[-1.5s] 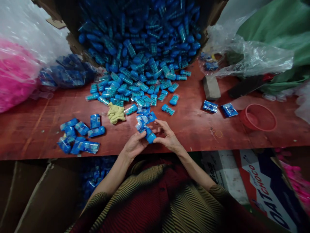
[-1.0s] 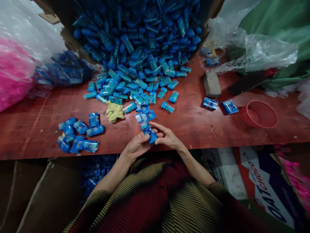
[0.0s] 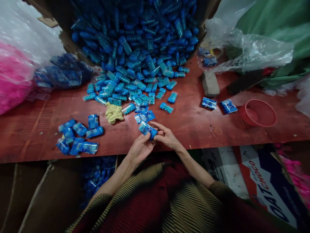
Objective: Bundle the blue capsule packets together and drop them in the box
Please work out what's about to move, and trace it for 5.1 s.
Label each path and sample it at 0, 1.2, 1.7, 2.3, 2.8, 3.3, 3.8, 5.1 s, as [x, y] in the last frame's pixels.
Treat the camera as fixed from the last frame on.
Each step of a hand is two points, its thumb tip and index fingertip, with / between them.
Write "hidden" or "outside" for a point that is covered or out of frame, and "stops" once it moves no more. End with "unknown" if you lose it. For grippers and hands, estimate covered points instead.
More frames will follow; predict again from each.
blue capsule bottle with label sleeve: [148, 131] [102, 120] stops
blue capsule bottle: [167, 108] [167, 108] [167, 108] [167, 108] [167, 108] [161, 107] [157, 117] [155, 124]
blue label sleeve: hidden [135, 120] [140, 121] [146, 119] [147, 117] [145, 126] stops
left hand: [151, 131]/[155, 128] [145, 122]/[144, 122] [143, 122]/[142, 122] [145, 123]/[143, 124] [146, 122]/[145, 122] [142, 124]/[141, 129] [141, 127]/[142, 130] [139, 127]/[141, 131]
right hand: [152, 138]/[148, 122] [146, 124]/[145, 124] [147, 123]/[147, 119] [144, 123]/[146, 126] [146, 120]/[148, 126] [160, 110]/[159, 107] [162, 116]/[162, 109] [157, 128]/[158, 117]

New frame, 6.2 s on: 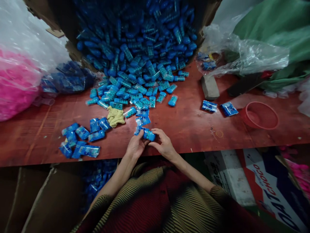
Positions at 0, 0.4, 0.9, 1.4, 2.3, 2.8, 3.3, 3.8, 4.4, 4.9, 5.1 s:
blue capsule bottle: [148, 135] [147, 136] [149, 139] [150, 136] [85, 137] stops
blue label sleeve: [141, 132] [143, 130] [147, 135] [149, 135] [85, 137] stops
left hand: [144, 130]/[143, 131] [145, 131]/[147, 127] [149, 139]/[155, 134] [152, 138]/[155, 133] [92, 133]/[110, 129] [116, 124]/[109, 117] [118, 118]/[116, 111] [131, 122]/[126, 114] [129, 117]/[126, 110] [134, 134]/[134, 128] [134, 133]/[135, 129]
right hand: [151, 141]/[151, 132] [151, 142]/[151, 129] [152, 153]/[148, 126] [153, 147]/[149, 126] [150, 136]/[146, 127] [122, 132]/[118, 126] [142, 122]/[140, 121] [143, 120]/[143, 117] [147, 120]/[147, 120] [145, 123]/[145, 122] [146, 122]/[147, 122]

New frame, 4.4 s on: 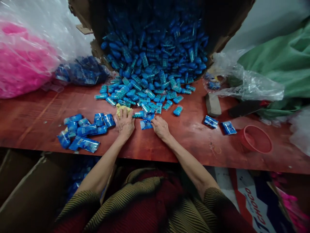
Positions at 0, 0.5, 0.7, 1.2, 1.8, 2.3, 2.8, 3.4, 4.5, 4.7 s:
blue label sleeve: [146, 125] [146, 125] [145, 124] [146, 125] [146, 130] [146, 128] [148, 131] [148, 131] [153, 137] [152, 137]
left hand: [134, 118]/[133, 110] [137, 135]/[138, 129] [138, 134]/[139, 130] [143, 135]/[142, 134] [148, 133]/[147, 133] [150, 130]/[148, 131] [147, 131]/[145, 134] [144, 131]/[145, 133] [150, 134]/[151, 136] [150, 134]/[151, 136]
right hand: [151, 124]/[150, 124] [149, 127]/[149, 125] [150, 126]/[150, 126] [151, 125]/[151, 126] [149, 131]/[149, 132] [151, 129]/[152, 134] [159, 124]/[158, 130] [153, 135]/[151, 125] [158, 135]/[155, 124] [156, 136]/[155, 123]

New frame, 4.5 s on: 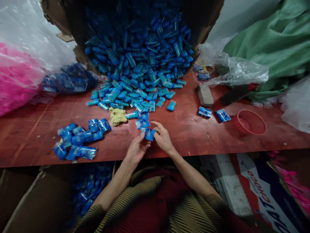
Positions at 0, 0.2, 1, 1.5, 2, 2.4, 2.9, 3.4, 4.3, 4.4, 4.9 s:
blue capsule bottle: [171, 106] [171, 106] [171, 106] [167, 116] [169, 117] [169, 117] [166, 116] [160, 137] [157, 138] [154, 138] [150, 143]
left hand: [146, 133]/[147, 134] [146, 133]/[147, 134] [144, 134]/[144, 135] [141, 135]/[142, 136] [146, 134]/[146, 137] [144, 134]/[145, 139] [140, 136]/[143, 139] [138, 136]/[142, 138] [141, 135]/[142, 137] [142, 135]/[143, 137] [145, 137]/[147, 135]
right hand: [154, 133]/[149, 122] [152, 134]/[149, 122] [163, 113]/[164, 109] [168, 119]/[166, 112] [150, 137]/[149, 126] [150, 135]/[149, 126] [165, 122]/[165, 115] [163, 137]/[159, 132] [157, 140]/[154, 134] [155, 142]/[152, 134] [154, 144]/[150, 133]

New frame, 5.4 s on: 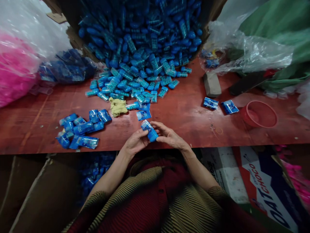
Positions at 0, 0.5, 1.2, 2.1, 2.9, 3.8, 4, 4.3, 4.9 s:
blue capsule bottle: [150, 132] [153, 131] [141, 129] [81, 112] stops
blue label sleeve: [149, 130] [151, 130] [139, 128] [81, 112] stops
blue label sleeve: hidden hidden hidden hidden hidden [141, 115] [140, 119] [141, 122] [144, 118]
left hand: [150, 131]/[154, 125] [152, 130]/[154, 128] [137, 126]/[141, 126] [114, 115]/[107, 106] [100, 113]/[96, 109] [143, 120]/[141, 120] [142, 120]/[142, 120] [143, 121]/[142, 122] [145, 119]/[146, 120]
right hand: [156, 140]/[150, 123] [157, 135]/[151, 123] [151, 133]/[148, 125] [117, 110]/[113, 107] [119, 112]/[117, 112] [146, 118]/[144, 117] [144, 121]/[144, 115] [144, 120]/[145, 123] [147, 116]/[150, 123]

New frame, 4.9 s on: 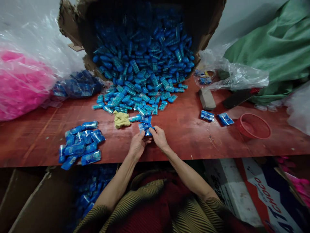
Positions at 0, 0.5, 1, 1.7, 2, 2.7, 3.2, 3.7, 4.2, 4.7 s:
blue capsule bottle: [135, 118] [135, 118] [135, 118] [135, 119] [132, 120] [163, 128] [166, 128] [165, 128] [162, 136] [163, 135]
blue label sleeve: [146, 130] [142, 132] [143, 133] [138, 133] [135, 135] [145, 133] [151, 139] stops
left hand: [147, 131]/[148, 132] [139, 133]/[140, 136] [142, 134]/[142, 135] [133, 137]/[135, 138] [132, 138]/[133, 140] [141, 134]/[144, 137] [147, 138]/[147, 139] stops
right hand: [149, 128]/[151, 134] [145, 123]/[143, 126] [144, 134]/[141, 126] [136, 122]/[133, 119] [134, 119]/[132, 119] [161, 131]/[159, 124] [154, 138]/[151, 127] [165, 132]/[163, 124] [165, 139]/[161, 134] [165, 139]/[160, 133]

